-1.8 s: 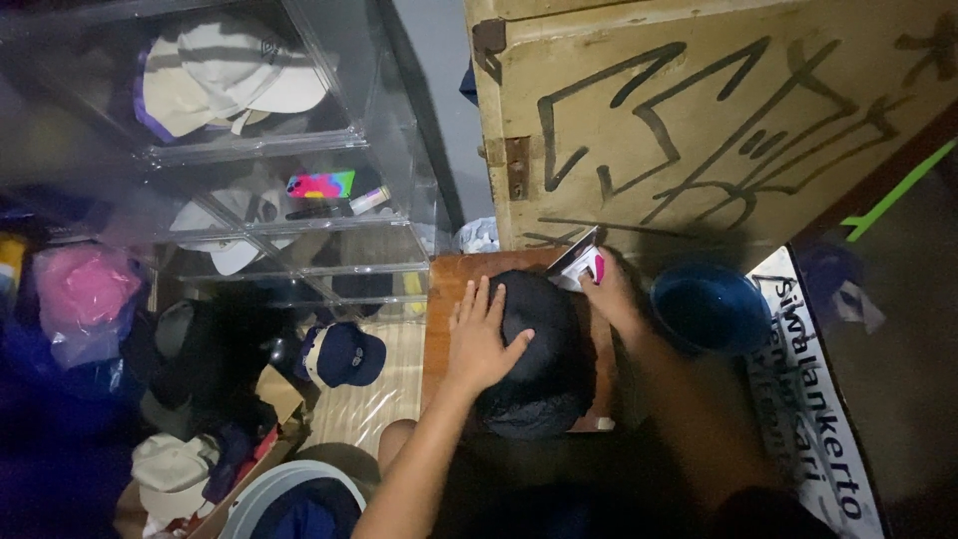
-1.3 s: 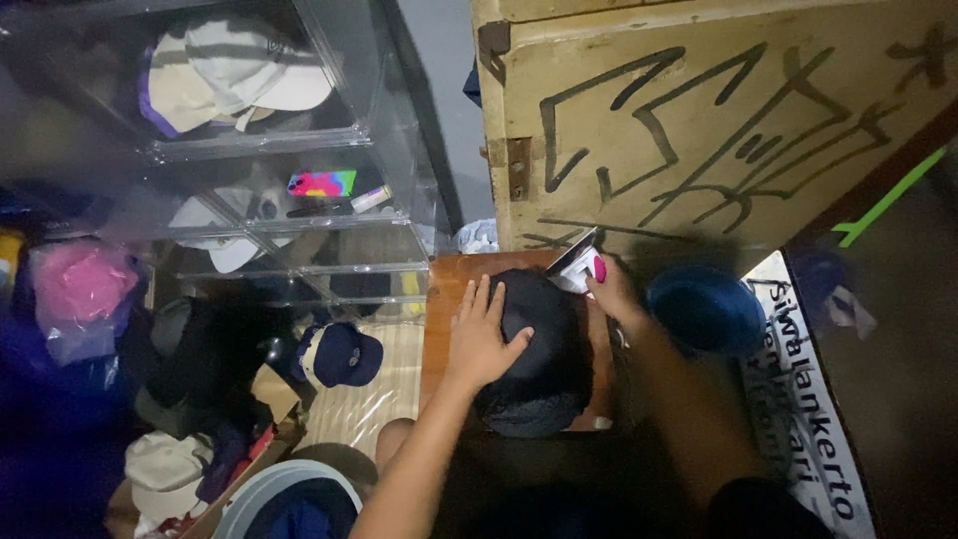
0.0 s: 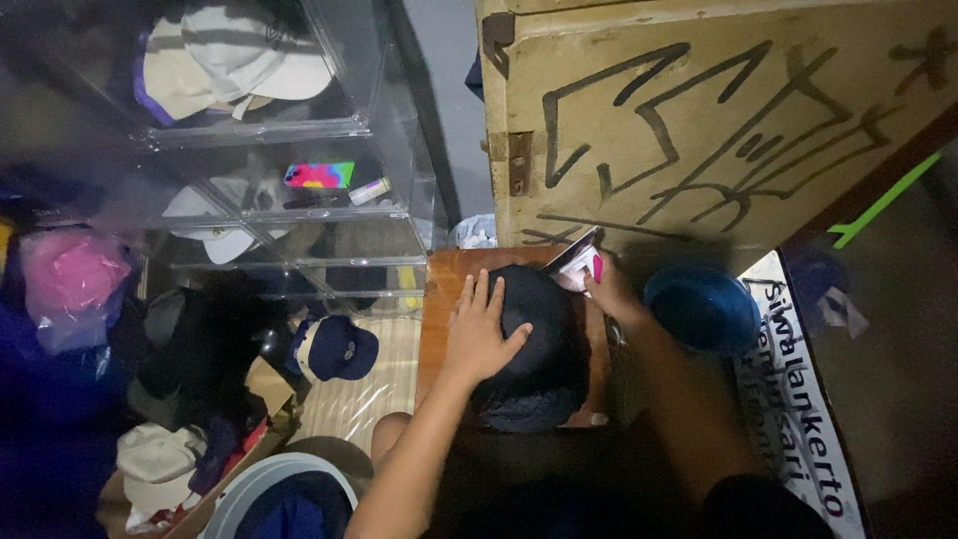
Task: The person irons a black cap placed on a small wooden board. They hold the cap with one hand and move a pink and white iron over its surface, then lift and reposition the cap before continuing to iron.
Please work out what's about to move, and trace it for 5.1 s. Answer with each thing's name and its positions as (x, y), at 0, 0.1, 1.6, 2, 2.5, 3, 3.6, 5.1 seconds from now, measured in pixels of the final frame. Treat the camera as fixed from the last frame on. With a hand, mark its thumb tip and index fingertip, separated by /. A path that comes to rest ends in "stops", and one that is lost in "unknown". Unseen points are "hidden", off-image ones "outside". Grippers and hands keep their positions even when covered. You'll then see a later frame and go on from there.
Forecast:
pink and white iron: (578, 264) (577, 264) (600, 266) (652, 229) (576, 323) (544, 312) (561, 310) (550, 295)
right hand: (589, 275)/(598, 255) (588, 274)/(596, 255) (616, 259)/(620, 260) (682, 214)/(692, 177) (582, 277)/(591, 284) (548, 263)/(556, 265) (567, 274)/(576, 280) (556, 251)/(561, 269)

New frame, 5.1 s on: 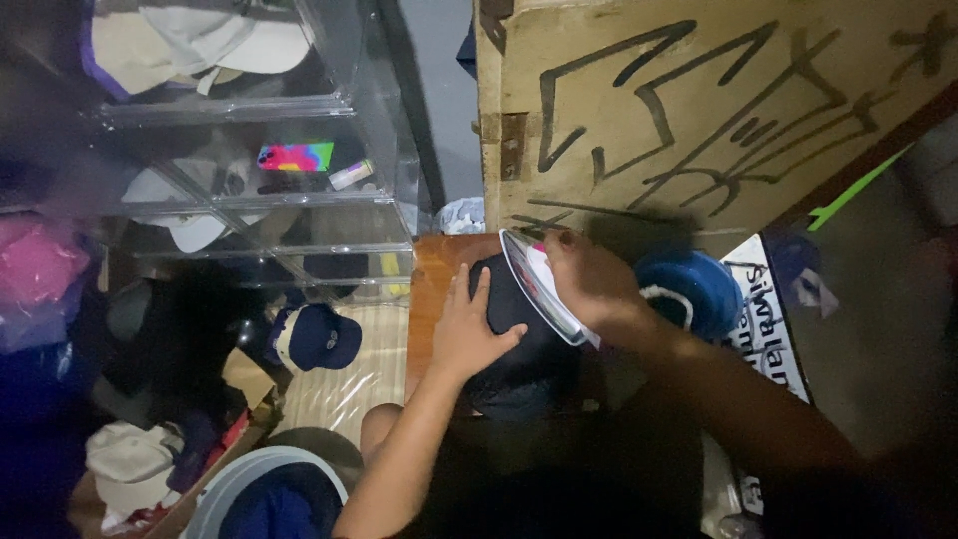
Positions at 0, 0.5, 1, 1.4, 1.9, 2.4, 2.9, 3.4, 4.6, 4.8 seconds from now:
pink and white iron: (548, 289) (568, 315) (580, 288) (539, 285) (566, 327) (542, 287) (560, 312) (554, 311) (562, 321) (535, 283)
right hand: (547, 239)/(552, 257) (571, 291)/(576, 296) (584, 256)/(589, 270) (544, 249)/(542, 247) (575, 313)/(570, 290) (557, 258)/(549, 245) (569, 284)/(564, 271) (560, 284)/(559, 273) (565, 299)/(568, 292) (548, 249)/(544, 250)

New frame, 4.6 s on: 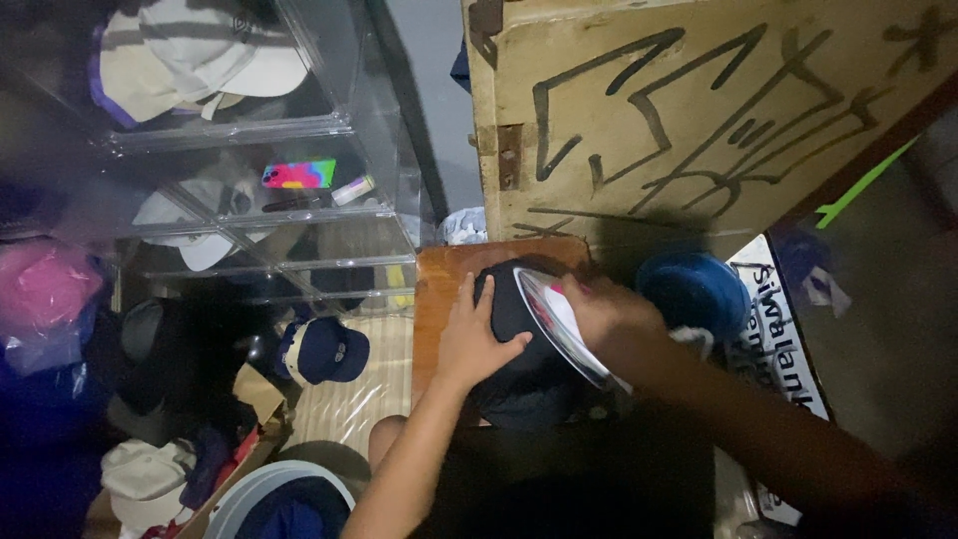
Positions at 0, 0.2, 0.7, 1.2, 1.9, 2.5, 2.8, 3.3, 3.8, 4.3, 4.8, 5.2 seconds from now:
black cap: (528, 344) (527, 350) (526, 345) (531, 350) (528, 349) (528, 346) (534, 346) (518, 350) stops
pink and white iron: (567, 326) (540, 290) (574, 344) (536, 289) (543, 297) (573, 325) (601, 317) (613, 375) (569, 330) (566, 332) (545, 294) (557, 312)
left hand: (532, 338)/(491, 279) (531, 337)/(489, 279) (532, 340)/(492, 279) (531, 338)/(489, 278) (532, 337)/(490, 277) (533, 338)/(493, 277) (513, 327)/(476, 281) (489, 310)/(482, 274) (530, 357)/(486, 286) (534, 362)/(485, 290) (535, 382)/(484, 291) (536, 385)/(486, 291)
right hand: (569, 305)/(572, 297) (551, 255)/(547, 257) (581, 331)/(581, 309) (549, 254)/(541, 247) (557, 263)/(554, 263) (590, 318)/(580, 293) (612, 293)/(604, 271) (630, 350)/(625, 337) (576, 305)/(580, 308) (557, 290)/(571, 320) (550, 262)/(552, 261) (557, 257)/(566, 287)

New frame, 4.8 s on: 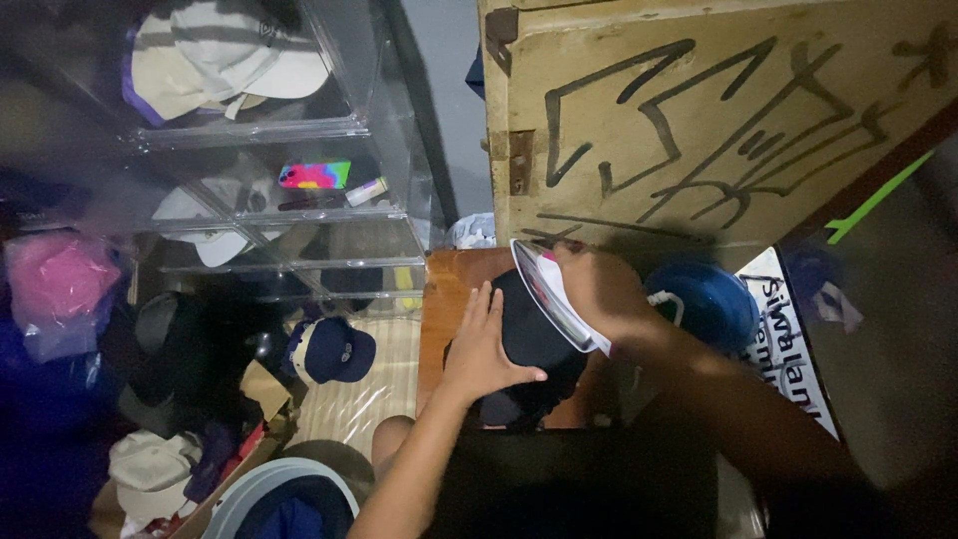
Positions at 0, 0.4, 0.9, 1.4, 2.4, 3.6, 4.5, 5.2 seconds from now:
pink and white iron: (558, 296) (571, 315) (555, 298) (560, 304) (548, 294) (552, 298) (551, 297) (542, 289)
right hand: (565, 265)/(567, 265) (572, 260)/(580, 290) (568, 264)/(562, 263) (568, 265)/(568, 273) (564, 264)/(562, 263) (560, 267)/(562, 263) (563, 272)/(565, 274) (556, 255)/(554, 259)

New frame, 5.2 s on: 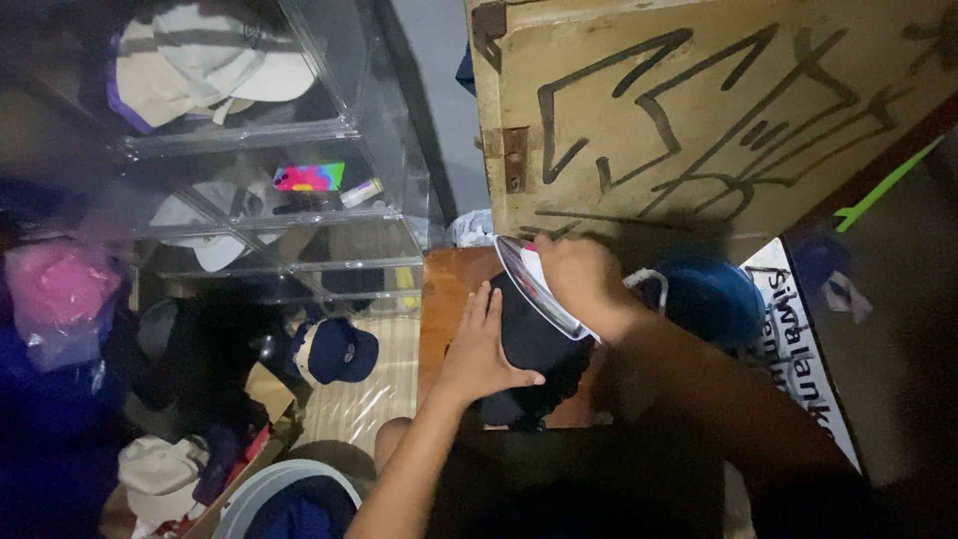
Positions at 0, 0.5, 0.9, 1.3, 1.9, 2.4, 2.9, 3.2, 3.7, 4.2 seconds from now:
pink and white iron: (542, 289) (593, 349) (548, 295) (563, 313) (547, 294) (569, 320) (553, 297) (549, 288) (590, 338) (547, 283)
right hand: (556, 254)/(553, 258) (611, 334)/(618, 338) (554, 257)/(560, 267) (575, 283)/(575, 283) (556, 255)/(562, 266) (582, 303)/(584, 294) (558, 260)/(566, 261) (554, 248)/(559, 263) (604, 324)/(611, 313) (554, 245)/(559, 258)

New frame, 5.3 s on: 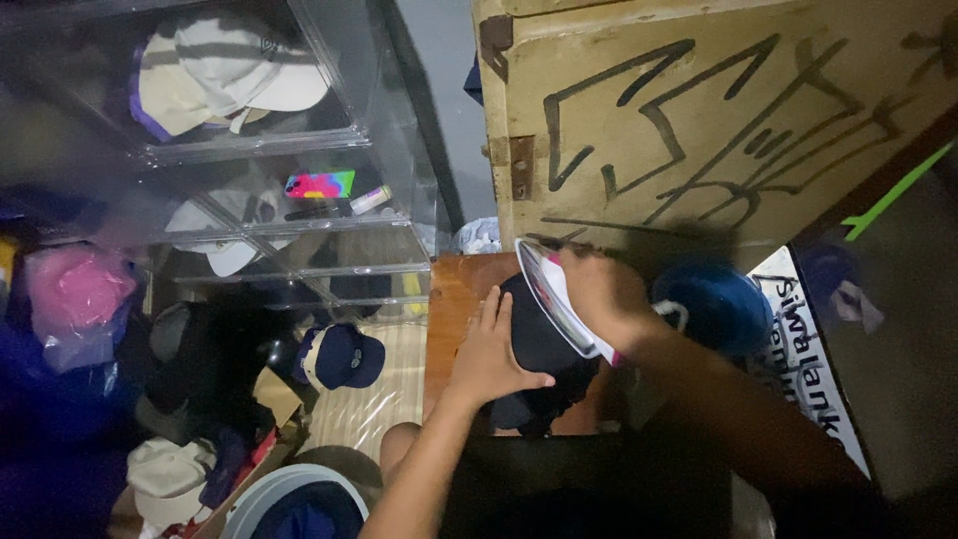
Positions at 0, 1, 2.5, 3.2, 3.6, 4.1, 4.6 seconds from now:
black cap: (540, 353) (538, 352) (534, 348) (533, 351) (531, 346) (503, 349) (502, 346)
pink and white iron: (563, 299) (557, 293) (594, 357) (564, 310) (624, 366) (634, 293) (582, 268)
left hand: (556, 385)/(509, 296) (549, 385)/(507, 294) (549, 384)/(508, 294) (549, 380)/(502, 291) (546, 377)/(500, 293) (518, 382)/(457, 332) (497, 396)/(457, 337)
right hand: (572, 267)/(575, 274) (560, 233)/(568, 265) (606, 347)/(609, 331) (579, 276)/(577, 281) (645, 349)/(647, 348) (656, 286)/(662, 278) (592, 277)/(603, 269)

